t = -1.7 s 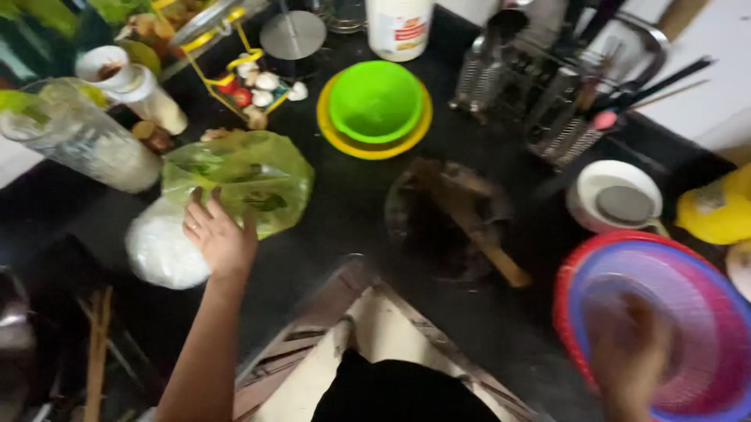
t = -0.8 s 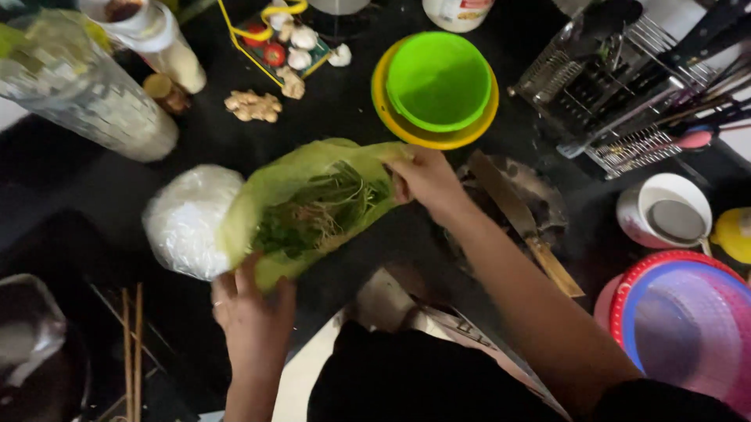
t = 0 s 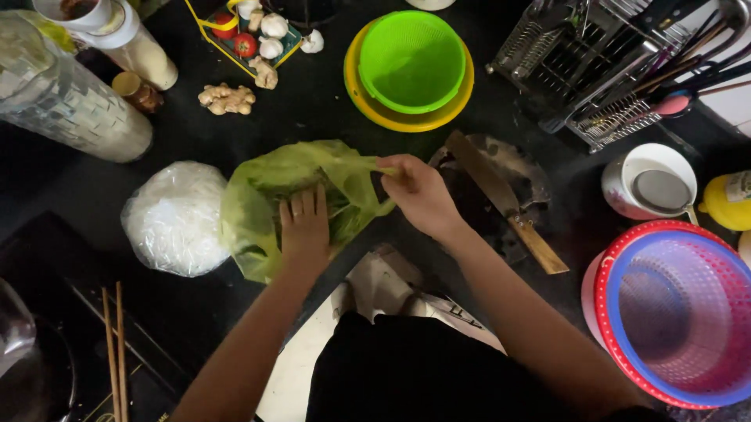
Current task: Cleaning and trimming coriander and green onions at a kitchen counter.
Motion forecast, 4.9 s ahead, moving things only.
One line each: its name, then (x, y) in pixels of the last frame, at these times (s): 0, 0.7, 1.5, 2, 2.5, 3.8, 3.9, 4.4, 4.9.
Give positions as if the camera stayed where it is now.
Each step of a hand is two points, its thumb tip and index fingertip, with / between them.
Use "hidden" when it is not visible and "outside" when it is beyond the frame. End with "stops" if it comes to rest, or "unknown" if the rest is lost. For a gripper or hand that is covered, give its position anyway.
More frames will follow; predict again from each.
yellow-green plastic bag: (303, 209) (307, 197) (315, 214) (320, 215) (325, 221) (325, 208) (325, 208) (325, 208) (320, 201)
bunch of green onions: hidden (352, 196) (342, 228) (343, 218) (348, 214) (240, 69) (247, 55) (281, 114) (273, 113)
bunch of coriander: hidden hidden hidden hidden hidden (318, 227) (318, 227) (318, 227) (347, 204)
left hand: (330, 247)/(320, 186) (363, 222)/(343, 167) (360, 235)/(372, 207) (369, 224)/(366, 208) (358, 239)/(359, 230) (185, 45)/(187, 55) (190, 35)/(200, 45) (263, 76)/(252, 85) (345, 227)/(341, 198)
right hand: (390, 178)/(378, 163) (374, 182)/(378, 149) (401, 168)/(381, 152) (387, 196)/(401, 160) (397, 180)/(389, 177) (440, 197)/(444, 187) (452, 194)/(454, 186) (421, 192)/(425, 183) (403, 200)/(401, 169)

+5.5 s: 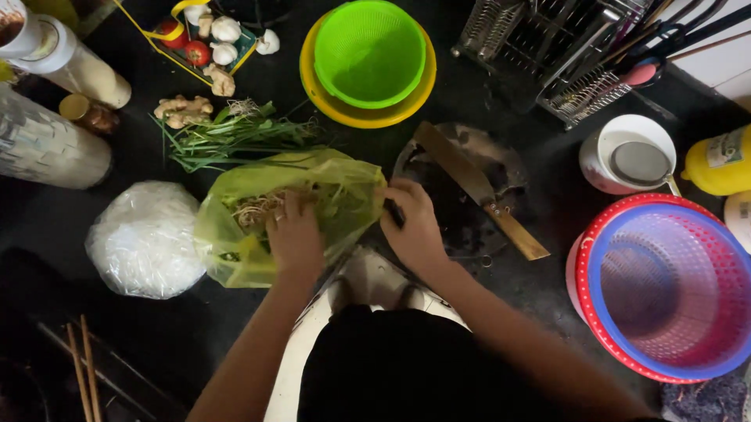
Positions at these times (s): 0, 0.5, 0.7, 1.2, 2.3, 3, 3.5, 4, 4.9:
yellow-green plastic bag: (291, 215) (277, 214) (277, 213) (277, 217) (288, 221) (270, 216) (524, 260) stops
bunch of coriander: (311, 209) (285, 212) (274, 214) (253, 226) (234, 226) (203, 225) (136, 224) (97, 214) (290, 172)
left hand: (320, 235)/(307, 206) (286, 239)/(270, 210) (274, 241)/(262, 205) (254, 225)/(247, 213) (231, 214)/(217, 206) (223, 232)/(208, 214) (137, 224)/(123, 210) (57, 219)/(59, 203) (252, 150)/(281, 143)
right hand: (384, 209)/(380, 191) (302, 239)/(303, 230) (286, 231)/(295, 210) (283, 233)/(293, 197) (296, 252)/(297, 240) (280, 263)/(258, 233) (297, 221)/(300, 205) (287, 214)/(284, 214) (484, 254)/(488, 248)

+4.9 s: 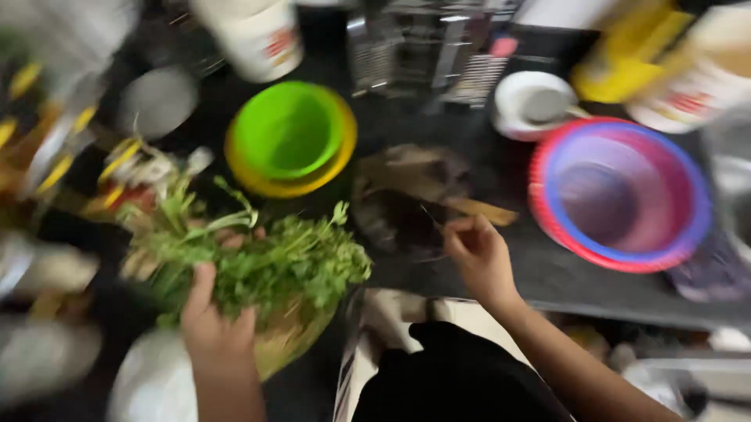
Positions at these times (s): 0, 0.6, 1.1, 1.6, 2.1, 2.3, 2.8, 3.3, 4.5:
bunch of coriander: (246, 256) (534, 192) (656, 188) (665, 170) (662, 169) (684, 165) (696, 166) (687, 172) (674, 181)
left hand: (204, 254)/(227, 236) (554, 175)/(560, 155) (642, 172)/(640, 159) (659, 154)/(650, 127) (657, 153)/(649, 125) (683, 157)/(678, 120) (698, 165)/(690, 122) (712, 174)/(683, 139) (692, 199)/(676, 168)
right hand: (450, 238)/(450, 232) outside outside (722, 200)/(713, 198) (737, 192)/(730, 187) outside (747, 188)/(736, 184) (747, 181)/(716, 191) (739, 175)/(740, 168)

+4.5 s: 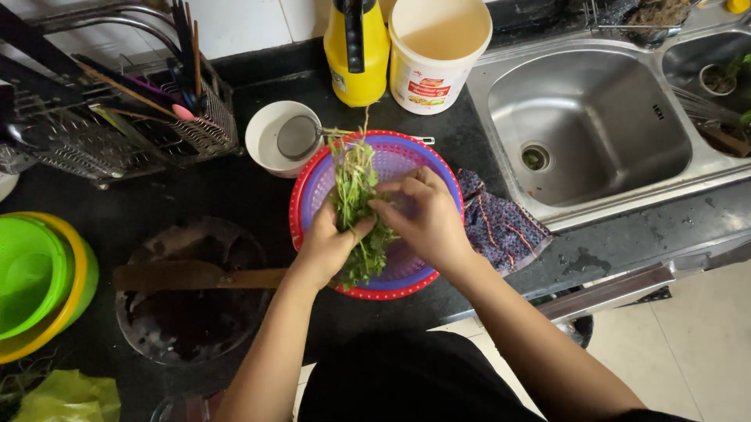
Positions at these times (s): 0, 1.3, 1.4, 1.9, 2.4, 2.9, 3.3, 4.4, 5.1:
left hand: (373, 227)/(360, 192) (350, 219)/(337, 183) (354, 218)/(337, 181) (375, 230)/(359, 193) (377, 230)/(359, 190) (365, 226)/(360, 197) (388, 225)/(366, 188) (395, 225)/(381, 189) (383, 215)/(356, 189)
right hand: (376, 206)/(381, 194) (409, 196)/(408, 190) (409, 197)/(408, 191) (377, 216)/(379, 211) (388, 184)/(381, 190) (506, 102)/(505, 121) (536, 144)/(534, 136) (403, 195)/(404, 189) (464, 169)/(458, 165)

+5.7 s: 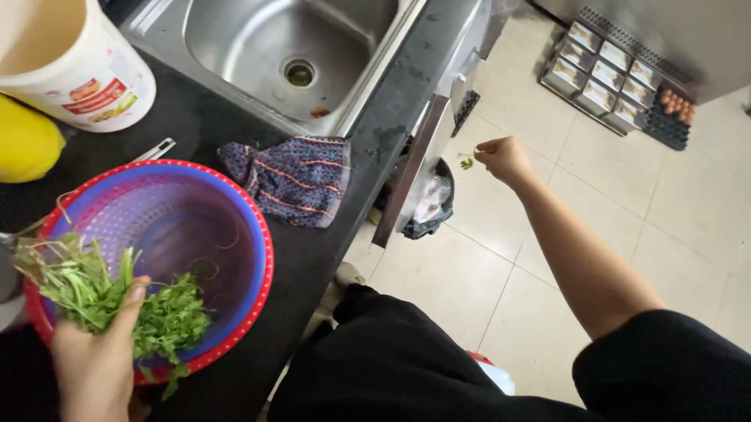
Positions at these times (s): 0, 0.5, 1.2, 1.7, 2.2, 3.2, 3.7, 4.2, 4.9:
bunch of coriander: (111, 302) (143, 297) (156, 285) (164, 281) (147, 280) (178, 268) (162, 295) (167, 296) (158, 298)
left hand: (140, 293)/(121, 284) (174, 283)/(147, 275) (195, 287)/(143, 260) (192, 289)/(153, 262) (175, 271)/(145, 255) (198, 274)/(175, 264) (201, 294)/(152, 274) (209, 304)/(175, 270) (133, 286)/(154, 277)
right hand: (478, 156)/(478, 154) (471, 151)/(483, 152) (163, 273)/(161, 257) (164, 255)/(165, 239) (354, 198)/(353, 189) (229, 233)/(224, 225) (160, 268)/(169, 258) (147, 274)/(151, 262) (147, 265)/(154, 260)

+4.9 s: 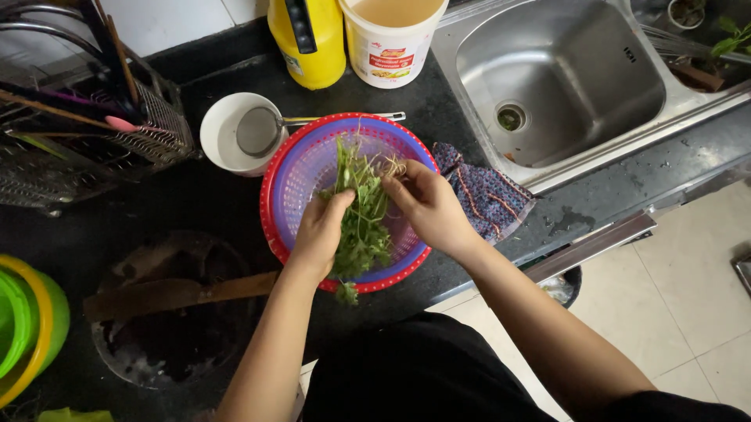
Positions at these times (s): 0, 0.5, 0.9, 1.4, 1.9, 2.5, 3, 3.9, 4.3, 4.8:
bunch of coriander: (359, 213) (353, 212) (354, 213) (362, 207) (362, 211) (358, 215) (357, 214) (348, 218) (349, 208) (344, 209)
left hand: (355, 193)/(353, 196) (358, 199)/(353, 193) (360, 192)/(360, 199) (361, 206)/(368, 197) (357, 207)/(368, 192) (359, 195)/(359, 186) (360, 197)/(361, 189) (313, 168)/(330, 167) (298, 164)/(303, 152) (254, 158)/(286, 157)
right hand: (380, 186)/(380, 185) (385, 188)/(382, 186) (380, 187)/(378, 193) (385, 169)/(385, 179) (366, 191)/(370, 171) (366, 184)/(371, 171) (375, 181)/(373, 166) (371, 185)/(371, 180) (397, 167)/(394, 168) (382, 173)/(381, 170)

